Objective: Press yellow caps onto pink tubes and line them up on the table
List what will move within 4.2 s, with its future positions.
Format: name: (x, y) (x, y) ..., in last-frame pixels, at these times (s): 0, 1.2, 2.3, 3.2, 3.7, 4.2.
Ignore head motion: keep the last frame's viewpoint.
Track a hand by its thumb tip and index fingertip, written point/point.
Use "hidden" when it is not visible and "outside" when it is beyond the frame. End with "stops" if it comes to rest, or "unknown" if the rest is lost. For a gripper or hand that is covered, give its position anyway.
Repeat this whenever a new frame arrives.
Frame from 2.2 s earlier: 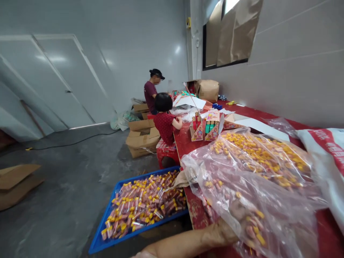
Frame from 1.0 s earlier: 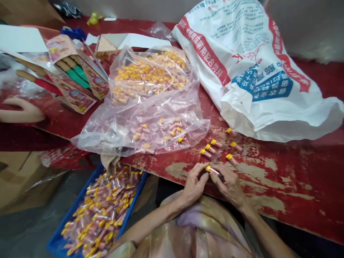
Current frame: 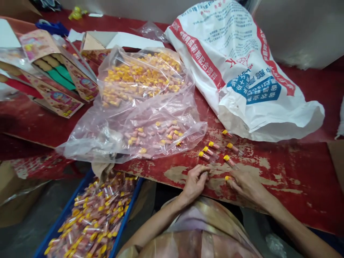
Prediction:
pink tube with yellow cap: (229, 179) (210, 172) (223, 177) (204, 180) (207, 178) (203, 175)
left hand: (206, 172)/(212, 170) (210, 176)/(209, 167) (204, 169)/(204, 165) (204, 169)/(206, 167) (207, 168)/(209, 167) (212, 177)/(209, 171)
right hand: (228, 178)/(228, 180) (213, 178)/(211, 170) (226, 179)/(223, 180) (237, 169)/(236, 168) unknown

